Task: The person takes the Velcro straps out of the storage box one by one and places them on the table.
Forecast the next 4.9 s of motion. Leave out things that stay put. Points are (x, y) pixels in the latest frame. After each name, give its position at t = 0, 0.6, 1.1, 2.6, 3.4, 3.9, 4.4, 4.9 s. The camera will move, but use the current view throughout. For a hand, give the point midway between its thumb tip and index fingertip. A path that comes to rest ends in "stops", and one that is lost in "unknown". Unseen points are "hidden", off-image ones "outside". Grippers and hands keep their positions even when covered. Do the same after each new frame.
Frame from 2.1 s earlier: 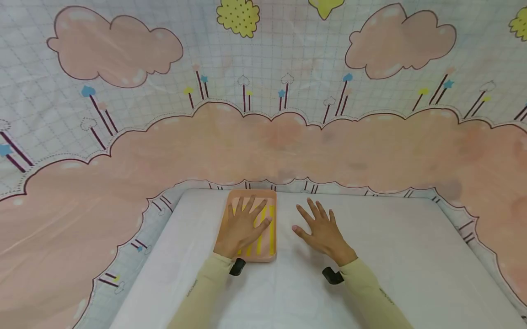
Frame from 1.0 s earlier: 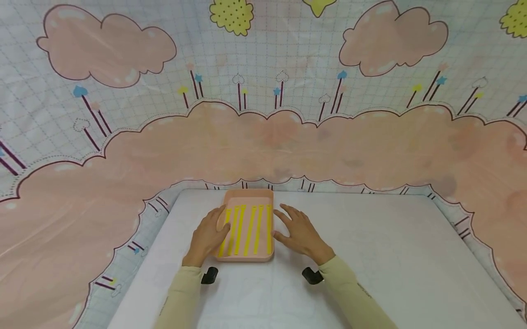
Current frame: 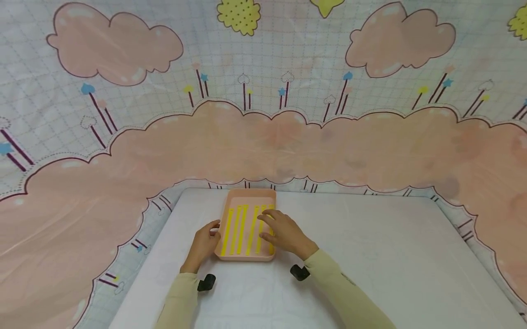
right hand: (253, 226) (241, 227) (230, 225) (222, 230) stops

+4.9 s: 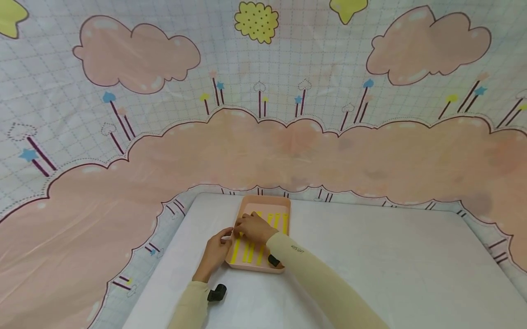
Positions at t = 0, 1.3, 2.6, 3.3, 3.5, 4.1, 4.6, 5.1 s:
yellow Velcro strap: (238, 240) (241, 240) (241, 240) (242, 239) (242, 235) (240, 223) (248, 213) (267, 207)
right hand: (233, 235) (233, 235) (234, 238) (230, 234) (232, 231) (236, 220) (245, 212) (259, 208)

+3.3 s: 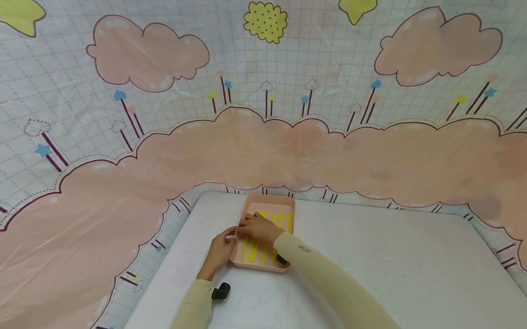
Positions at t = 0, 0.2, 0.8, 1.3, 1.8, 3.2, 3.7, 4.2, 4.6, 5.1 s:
yellow Velcro strap: (246, 238) (247, 234) (245, 223) (254, 212) (273, 207) (307, 223) (308, 229) (306, 230) stops
right hand: (235, 233) (236, 230) (241, 219) (250, 211) (264, 207) (301, 221) (303, 227) (301, 229) stops

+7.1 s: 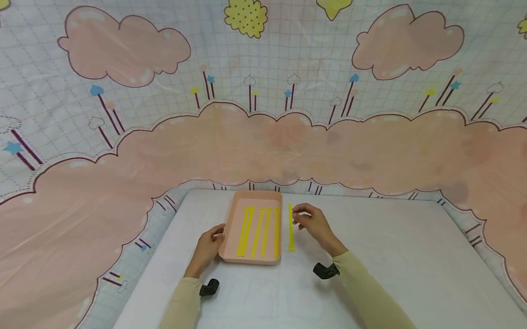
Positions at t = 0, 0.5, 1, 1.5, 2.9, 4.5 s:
right hand: (287, 213) (275, 210) (267, 212) (255, 214) (232, 228) (233, 230)

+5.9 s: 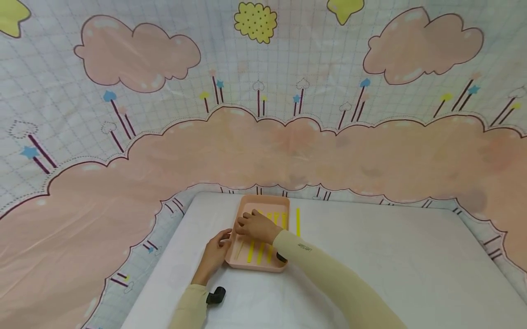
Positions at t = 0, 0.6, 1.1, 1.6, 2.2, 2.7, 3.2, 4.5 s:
yellow Velcro strap: (245, 234) (250, 225) (252, 224) (257, 220) (268, 216) (274, 218) (288, 217) (316, 225)
right hand: (236, 232) (242, 225) (246, 224) (249, 220) (261, 216) (268, 215) (283, 212) (312, 219)

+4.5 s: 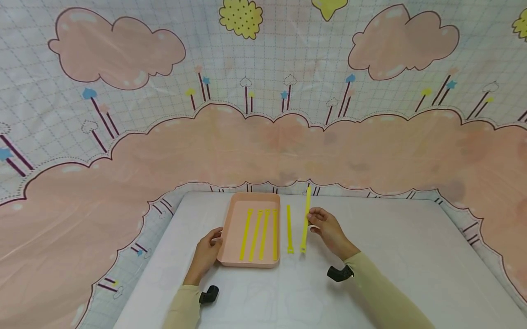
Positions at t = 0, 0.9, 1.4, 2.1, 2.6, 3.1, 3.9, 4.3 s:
yellow Velcro strap: (306, 220) (303, 225) (302, 226) (301, 228) (300, 231) stops
right hand: (302, 214) (298, 220) (298, 221) (297, 222) (297, 222) (298, 220) (294, 214) (289, 213)

